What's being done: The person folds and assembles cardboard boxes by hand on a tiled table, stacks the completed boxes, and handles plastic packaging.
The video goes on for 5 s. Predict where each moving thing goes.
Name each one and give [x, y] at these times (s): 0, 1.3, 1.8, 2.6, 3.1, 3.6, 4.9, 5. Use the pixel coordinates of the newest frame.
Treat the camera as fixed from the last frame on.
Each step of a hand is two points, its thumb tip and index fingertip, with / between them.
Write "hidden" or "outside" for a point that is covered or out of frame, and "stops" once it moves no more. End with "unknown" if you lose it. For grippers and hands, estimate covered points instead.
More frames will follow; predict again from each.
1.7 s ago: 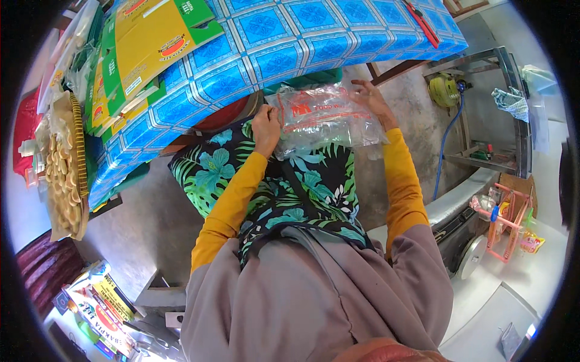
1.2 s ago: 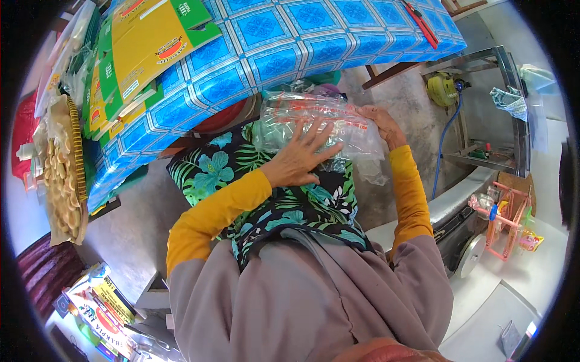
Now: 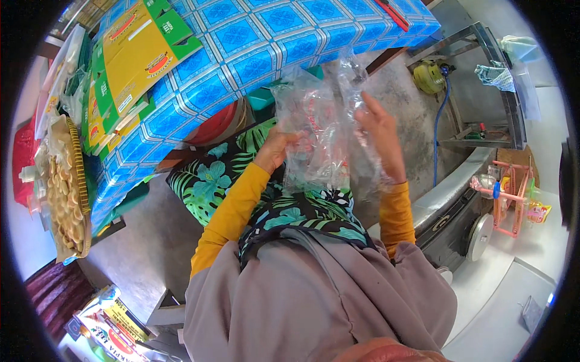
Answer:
clear plastic bag with red print: [322, 131] [305, 163] [300, 158] [305, 156] [281, 124] [268, 157] [272, 123] [268, 114]
left hand: [301, 134]/[303, 122] [279, 142]/[285, 143] [280, 133]/[288, 127] [298, 161]/[291, 151] [247, 133]/[247, 120] [238, 143]/[241, 138] [266, 141]/[255, 114] [264, 133]/[247, 98]
right hand: [355, 118]/[356, 102] [344, 148]/[332, 141] [299, 194]/[291, 169] [318, 161]/[309, 142] [293, 132]/[285, 123] [287, 142]/[282, 139] [277, 146]/[263, 117] [277, 136]/[259, 105]

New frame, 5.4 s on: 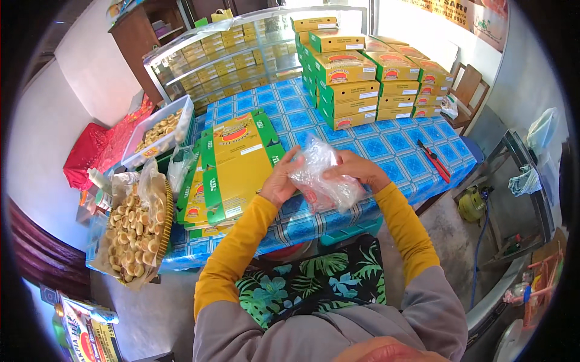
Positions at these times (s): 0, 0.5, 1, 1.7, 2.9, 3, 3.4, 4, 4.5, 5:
clear plastic bag with red print: [324, 176] [332, 172] [311, 183] [314, 168] [192, 293] [206, 306] [204, 280] hidden hidden hidden
left hand: [298, 155]/[303, 148] [319, 163]/[312, 162] [309, 161]/[308, 150] [299, 153]/[292, 137] [194, 288]/[186, 280] [211, 303]/[204, 297] [200, 275]/[197, 271] [201, 260]/[199, 257] [207, 250]/[206, 247] [208, 249]/[207, 246]
right hand: [325, 178]/[317, 155] [340, 171]/[342, 153] [321, 211]/[317, 177] [327, 170]/[318, 149] [279, 155]/[272, 157] stops

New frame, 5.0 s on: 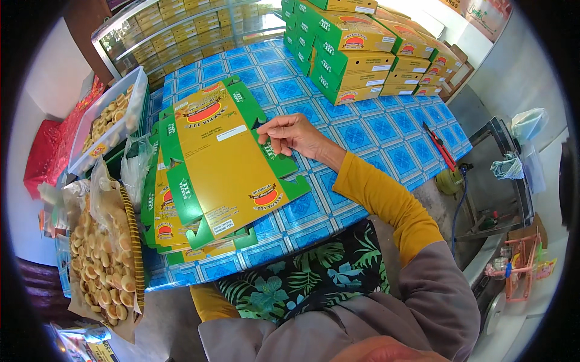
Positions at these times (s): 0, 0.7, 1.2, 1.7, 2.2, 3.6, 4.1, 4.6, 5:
yellow and green cardboard box blank: hidden hidden hidden hidden hidden [336, 205] [318, 210] [323, 227] [321, 226]
left hand: [183, 247]/[182, 244] [184, 247]/[184, 244] [183, 247]/[183, 244] [181, 255]/[182, 252] [205, 314]/[207, 310] [303, 261]/[309, 250] [276, 261]/[274, 248] [305, 298]/[299, 285] [302, 297]/[298, 282]
right hand: [270, 131]/[261, 132] [272, 131]/[262, 132] [272, 130]/[261, 131] [272, 129]/[263, 130] [260, 136]/[261, 112] [401, 172]/[400, 166] [383, 213]/[382, 198] [376, 266]/[374, 256] [375, 263]/[373, 255]

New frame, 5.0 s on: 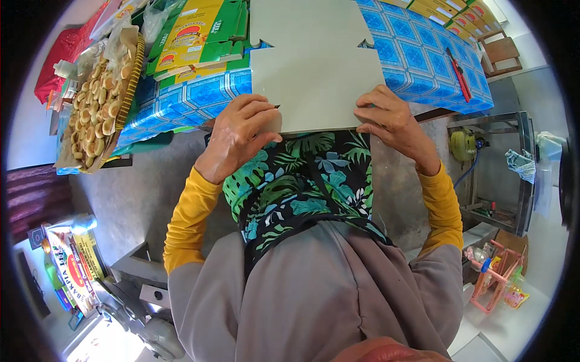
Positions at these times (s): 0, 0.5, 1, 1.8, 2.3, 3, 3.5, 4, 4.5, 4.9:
yellow and green cardboard box blank: [314, 60] [313, 60] [316, 56] [315, 50] [310, 38] [311, 43] [313, 49] [312, 33] [312, 37] [311, 58]
left hand: [276, 136]/[276, 112] [274, 133]/[276, 114] [271, 141]/[281, 115] [267, 138]/[276, 111] [280, 84]/[278, 67] [288, 114]/[295, 91] [293, 119]/[308, 89] [295, 54]/[296, 35] [294, 97]/[298, 82] [284, 135]/[293, 124]
right hand: [363, 129]/[363, 114] [363, 128]/[362, 115] [367, 133]/[363, 114] [374, 128]/[371, 111] [366, 63]/[369, 70] [371, 98]/[365, 87] [374, 112]/[348, 91] [363, 34]/[355, 25] [360, 86]/[364, 78] [362, 136]/[363, 102]

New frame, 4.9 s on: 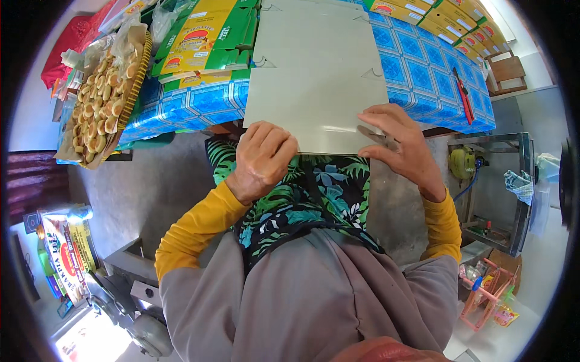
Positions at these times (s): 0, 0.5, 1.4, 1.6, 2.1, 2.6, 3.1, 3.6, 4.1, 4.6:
yellow and green cardboard box blank: [315, 74] [315, 69] [315, 62] [319, 62] [313, 52] [315, 46] [314, 44] [317, 39] [315, 52] [320, 49]
left hand: [283, 150]/[293, 140] [296, 149]/[297, 129] [285, 121]/[283, 107] [290, 108]/[285, 93] [284, 87]/[281, 65] [290, 91]/[281, 77] [288, 88]/[276, 75] [295, 87]/[293, 64] [305, 88]/[303, 78] [254, 28]/[279, 31]
right hand: [361, 156]/[364, 122] [358, 135]/[358, 126] [360, 119]/[362, 111] [357, 100]/[355, 91] [342, 102]/[339, 75] [314, 90]/[305, 50] [319, 91]/[325, 35] [364, 89]/[363, 35] [368, 106]/[364, 83] [350, 46]/[341, 26]

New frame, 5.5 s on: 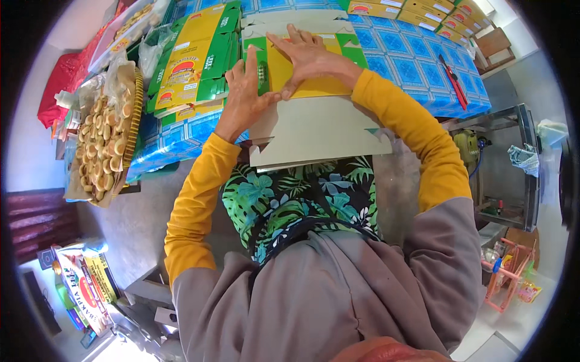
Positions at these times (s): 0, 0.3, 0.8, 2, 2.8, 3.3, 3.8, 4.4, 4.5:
yellow and green cardboard box blank: [304, 69] [307, 57] [316, 106] [322, 122] [319, 119] [321, 110] [321, 128] [318, 119] [319, 119]
left hand: [276, 97]/[251, 47] [259, 90]/[244, 66] [266, 152]/[259, 140] [260, 169]/[282, 144] [277, 60]/[284, 52] [288, 75]/[299, 57] [300, 126]/[308, 106] [310, 113]/[302, 78] [317, 111]/[307, 75]
right hand: [284, 97]/[269, 35] outside [329, 36]/[322, 21] [334, 62]/[313, 40] [338, 56]/[327, 46] [313, 44]/[306, 35] [343, 95]/[322, 78] [333, 148]/[330, 138] [334, 147]/[329, 135]

